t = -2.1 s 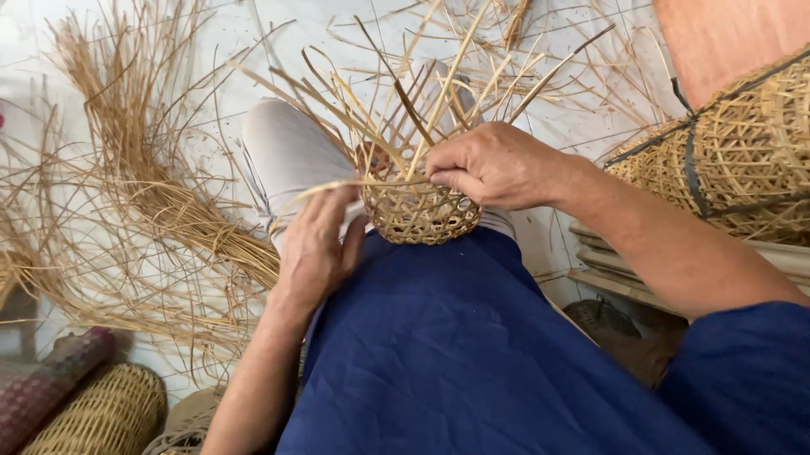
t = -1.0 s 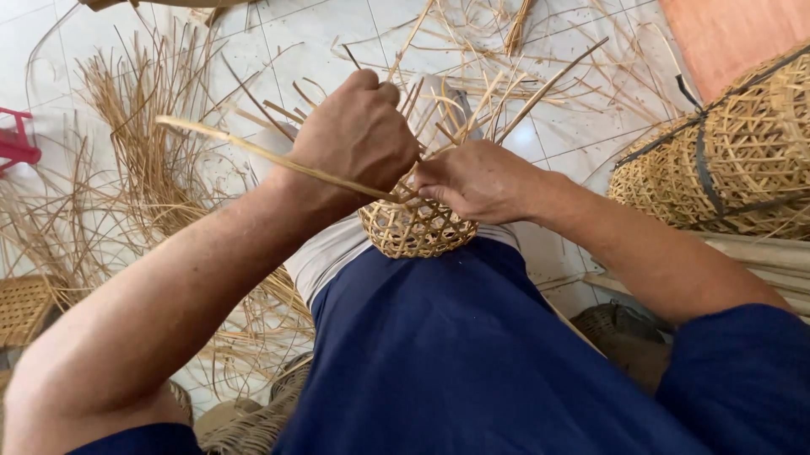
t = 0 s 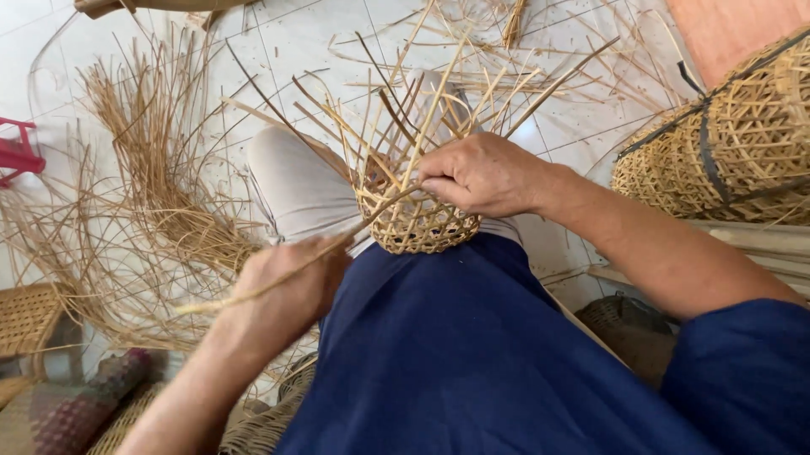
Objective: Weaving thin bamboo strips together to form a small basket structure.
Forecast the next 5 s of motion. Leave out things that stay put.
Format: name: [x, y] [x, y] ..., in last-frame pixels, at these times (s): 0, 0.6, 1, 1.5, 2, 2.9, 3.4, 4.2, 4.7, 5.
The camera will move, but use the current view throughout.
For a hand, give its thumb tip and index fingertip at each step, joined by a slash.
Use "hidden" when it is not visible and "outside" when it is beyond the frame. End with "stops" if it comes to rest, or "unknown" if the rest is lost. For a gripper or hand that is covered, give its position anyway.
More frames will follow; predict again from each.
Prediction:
left hand: [338, 256]/[332, 266] [427, 218]/[422, 183] [415, 201]/[418, 171] [417, 200]/[407, 194] [403, 191]/[421, 190] [426, 187]/[426, 179] [428, 187]/[416, 197] [418, 193]/[420, 185] stops
right hand: [426, 179]/[440, 193] [450, 176]/[463, 191] [432, 208]/[433, 202] [434, 209]/[441, 198] [441, 206]/[443, 196] [456, 193]/[445, 141] [416, 167]/[405, 142] [406, 158]/[408, 126] [437, 150]/[413, 166] [433, 163]/[446, 181]

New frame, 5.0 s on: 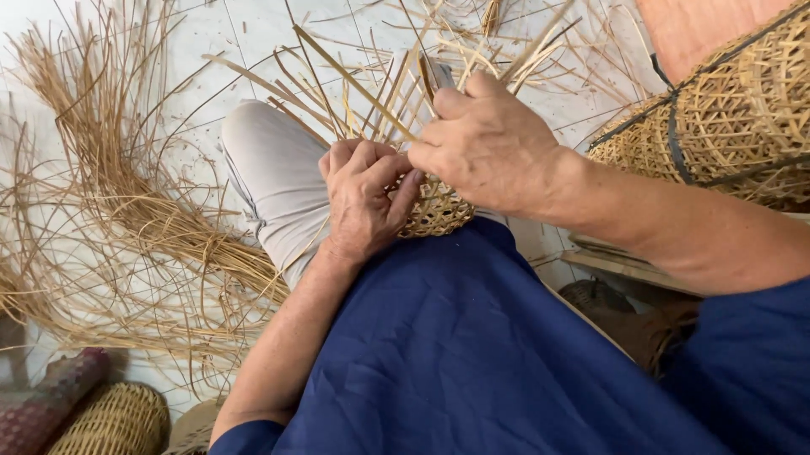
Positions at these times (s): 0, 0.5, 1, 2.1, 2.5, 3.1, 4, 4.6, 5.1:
left hand: [421, 171]/[414, 168] [420, 170]/[413, 164] [412, 181]/[407, 166] [422, 174]/[414, 175] [420, 169]/[419, 166] [410, 187]/[431, 162] [388, 216]/[370, 232] [439, 185]/[417, 153] [423, 194]/[412, 162]
right hand: [434, 140]/[448, 160] [452, 175]/[430, 153] [445, 177]/[435, 162] [459, 196]/[458, 175] [442, 177]/[467, 173] [434, 194]/[455, 195] [434, 184]/[448, 191] [439, 192]/[450, 195] [431, 192]/[447, 192]

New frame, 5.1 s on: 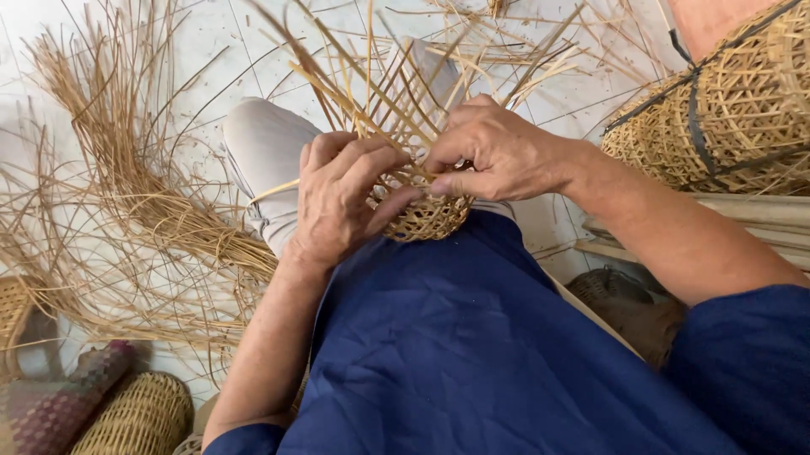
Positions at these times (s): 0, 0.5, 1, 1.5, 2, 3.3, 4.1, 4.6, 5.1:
small partly woven bamboo basket: [418, 192] [417, 191] [418, 194] [415, 189] [415, 192] [417, 168] [418, 187] [410, 194] [410, 190]
left hand: [418, 192]/[405, 160] [412, 187]/[394, 173] [414, 184]/[407, 184] [400, 165]/[391, 179] [395, 176]/[385, 184] [411, 244]/[417, 239] [402, 170]/[410, 161] [416, 168]/[418, 162] [411, 157]/[404, 161]
right hand: [427, 190]/[444, 188] [427, 197]/[444, 194] [435, 186]/[458, 191] [442, 168]/[414, 168] [443, 182]/[436, 177] [468, 236]/[437, 231] [454, 181]/[425, 147] [423, 142]/[433, 140] [398, 137]/[409, 142]

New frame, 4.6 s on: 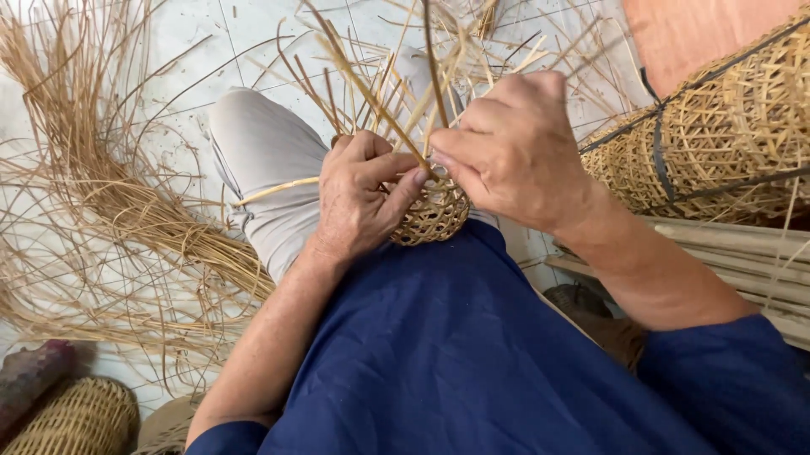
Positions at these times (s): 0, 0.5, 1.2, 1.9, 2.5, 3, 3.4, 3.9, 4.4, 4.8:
left hand: [424, 170]/[424, 165] [417, 160]/[409, 164] [403, 158]/[399, 164] [406, 159]/[401, 155] [409, 170]/[403, 162] [420, 192]/[407, 166] [414, 192]/[391, 177] [415, 195]/[379, 163] [431, 200]/[399, 169] [424, 184]/[424, 161]
right hand: [431, 146]/[443, 144] [408, 139]/[418, 145] [446, 210]/[400, 91] [397, 150]/[400, 146] [421, 146]/[422, 148] [425, 151]/[425, 161] [438, 154]/[420, 171] [427, 211]/[425, 184] [432, 208]/[440, 186] [434, 189]/[465, 188]

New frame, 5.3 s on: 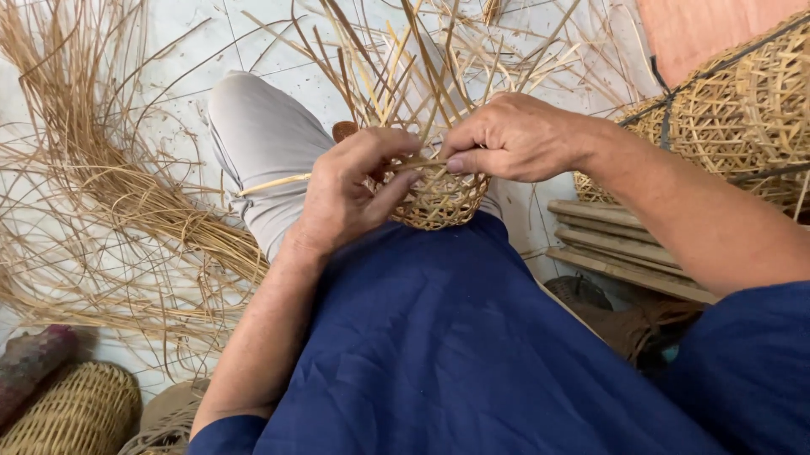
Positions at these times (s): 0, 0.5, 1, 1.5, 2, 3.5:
left hand: [421, 172]/[423, 150] [417, 169]/[419, 140] [414, 150]/[411, 138] [391, 162]/[384, 149] [334, 195]/[316, 158] [379, 135]/[377, 137]
right hand: [443, 158]/[465, 178] [443, 162]/[448, 179] [443, 165]/[463, 172] [431, 174]/[430, 170] [422, 173]/[430, 190] [416, 174]/[432, 177]

